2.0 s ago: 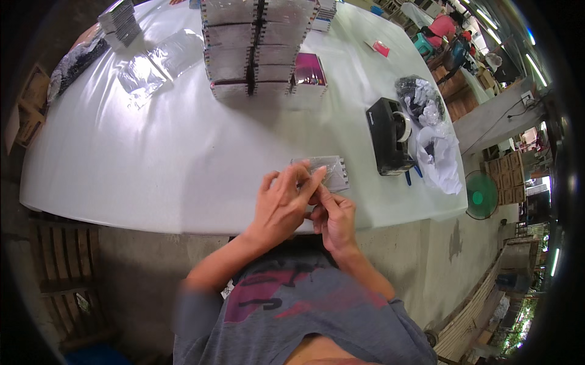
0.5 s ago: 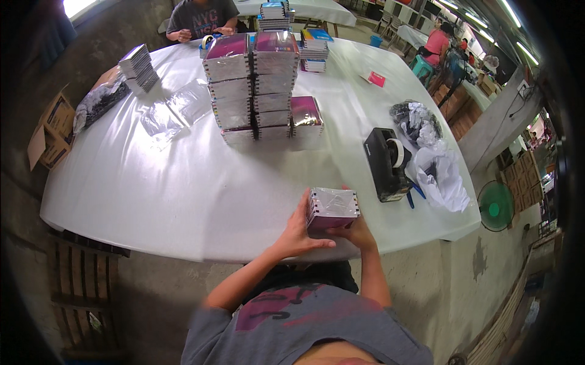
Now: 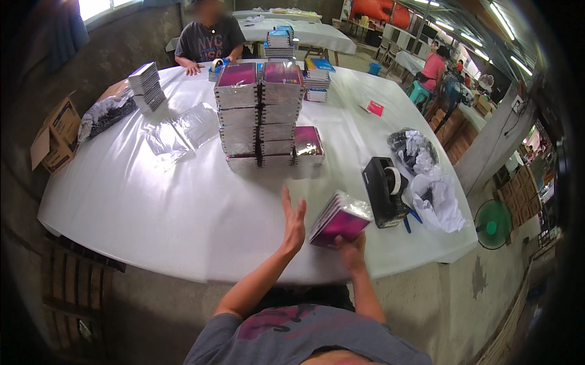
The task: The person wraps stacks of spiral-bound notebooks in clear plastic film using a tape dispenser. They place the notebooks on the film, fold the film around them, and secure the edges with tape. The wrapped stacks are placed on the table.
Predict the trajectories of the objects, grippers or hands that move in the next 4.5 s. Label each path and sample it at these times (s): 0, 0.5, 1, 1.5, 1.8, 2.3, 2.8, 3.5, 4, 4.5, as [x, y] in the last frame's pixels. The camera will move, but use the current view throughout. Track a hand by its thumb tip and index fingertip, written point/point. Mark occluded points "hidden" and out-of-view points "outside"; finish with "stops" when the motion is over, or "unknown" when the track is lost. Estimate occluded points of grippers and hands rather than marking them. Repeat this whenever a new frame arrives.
wrapped stack of purple notebooks: [340, 221] [338, 130] [308, 132] stops
left hand: [305, 203]/[285, 189] [294, 188]/[278, 183] [305, 189]/[288, 183] [293, 179]/[278, 173] [209, 172]/[208, 163] [177, 159]/[166, 155] [171, 158]/[164, 153] [165, 161]/[160, 160] [174, 162]/[166, 161] [172, 158]/[156, 159]
right hand: [336, 237]/[346, 219] [354, 130]/[352, 126] [320, 131]/[320, 128] [350, 165]/[348, 162] [343, 160]/[339, 161] [336, 162]/[330, 162] [328, 159]/[323, 160] [329, 161]/[325, 161] [335, 160]/[333, 164] [339, 159]/[335, 159]

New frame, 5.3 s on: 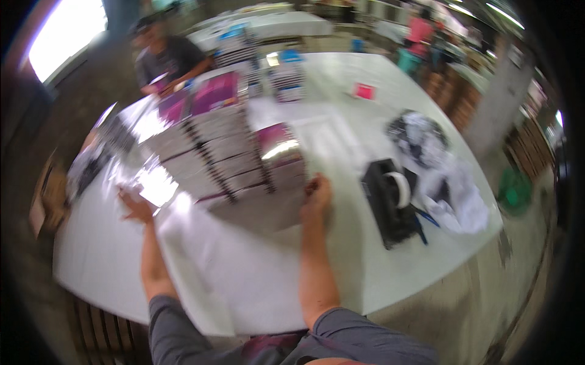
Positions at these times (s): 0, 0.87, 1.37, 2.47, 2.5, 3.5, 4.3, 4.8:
clear plastic film sheet: [142, 164] [107, 242] [280, 265] [306, 279] [301, 279] [300, 267] stops
left hand: [143, 187]/[127, 183] [124, 298]/[61, 299] [308, 293]/[309, 271] [281, 318]/[261, 299] [274, 316]/[256, 299] [373, 256]/[364, 227] [397, 279]/[391, 238] unknown
right hand: [326, 172]/[323, 174] [382, 170]/[374, 168] [269, 342]/[256, 327] [358, 273]/[362, 271] [360, 273]/[364, 271] [486, 271]/[493, 257] [316, 61]/[320, 78] [310, 60]/[315, 72]

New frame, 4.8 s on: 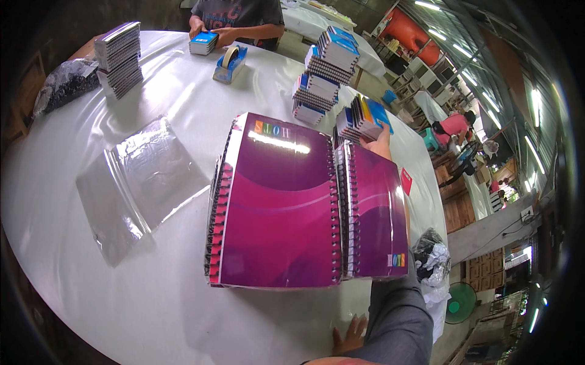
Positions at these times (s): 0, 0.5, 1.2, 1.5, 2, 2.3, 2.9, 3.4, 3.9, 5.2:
stack of blue-covered spiral notebooks: [369, 119] [422, 145] [463, 296] outside outside outside [324, 361] outside outside [347, 354]
right hand: [385, 121]/[376, 132] [429, 153]/[420, 150] [454, 294]/[447, 275] outside/[373, 331] outside/[353, 331] [305, 358]/[332, 331] [297, 353]/[322, 328] outside/[387, 357] outside/[335, 364] [350, 342]/[345, 322]

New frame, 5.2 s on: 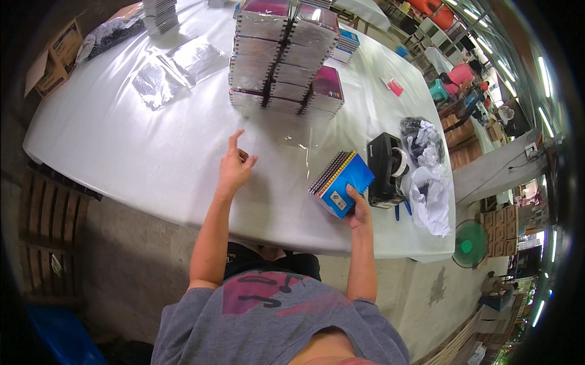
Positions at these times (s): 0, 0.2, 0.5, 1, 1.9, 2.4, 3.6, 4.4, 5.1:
clear plastic film sheet: [288, 169] [293, 171] [296, 172] [300, 175] [286, 179] [263, 172] [332, 180] [333, 187] [337, 183]
stack of blue-covered spiral notebooks: [342, 183] [342, 184] [340, 183] [341, 184] [349, 173] [310, 166] [305, 167] [305, 169] [311, 174]
left hand: [262, 161]/[237, 129] [272, 172]/[247, 129] [277, 169]/[253, 129] [280, 181]/[251, 146] [262, 183]/[265, 141] [265, 184]/[265, 138] [309, 193]/[302, 140] [310, 183]/[310, 151] [307, 188]/[329, 156]
right hand: [347, 188]/[343, 178] [347, 187]/[342, 177] [347, 187]/[341, 176] [346, 188]/[342, 177] [353, 175]/[347, 167] [310, 165]/[308, 163] [303, 173]/[305, 166] [308, 167]/[328, 147] [344, 192]/[353, 179]

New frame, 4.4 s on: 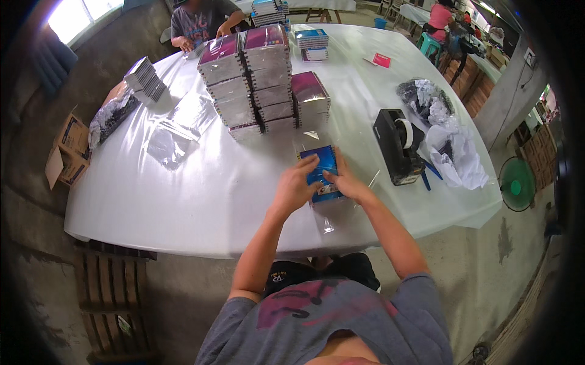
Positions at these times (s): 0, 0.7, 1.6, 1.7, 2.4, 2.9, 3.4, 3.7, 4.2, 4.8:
left hand: [326, 187]/[317, 157] [327, 192]/[336, 155] [333, 190]/[331, 166] [334, 190]/[328, 165] [344, 194]/[331, 160] [337, 194]/[313, 146] [324, 184]/[322, 163] [322, 182]/[318, 162] stops
right hand: [323, 172]/[337, 146] [365, 183]/[371, 168] [344, 173]/[312, 158] [343, 172]/[322, 160] [339, 175]/[333, 169] [332, 178]/[312, 152] [327, 184]/[297, 142] [328, 204]/[309, 160] [424, 161]/[426, 162] [424, 162]/[422, 163]

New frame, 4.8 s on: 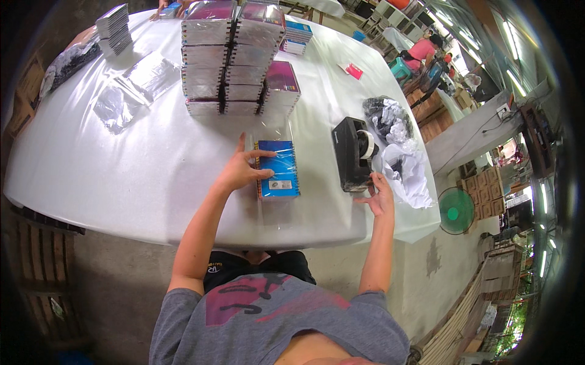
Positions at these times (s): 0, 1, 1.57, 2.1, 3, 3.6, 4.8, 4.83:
clear plastic film sheet: [277, 172] [279, 175] [279, 175] [279, 172] [293, 186] [292, 184] stops
stack of blue-covered spiral notebooks: [276, 169] [278, 170] [278, 170] [280, 170] [294, 185] stops
left hand: [269, 174]/[270, 154] [274, 177]/[273, 155] [273, 177]/[272, 153] [288, 190]/[257, 146] [299, 236]/[261, 158] unknown
right hand: [376, 175]/[373, 174] [293, 172]/[306, 136] [270, 165]/[280, 121] [283, 172]/[292, 152] [293, 210]/[316, 163] [279, 216]/[318, 161] stops

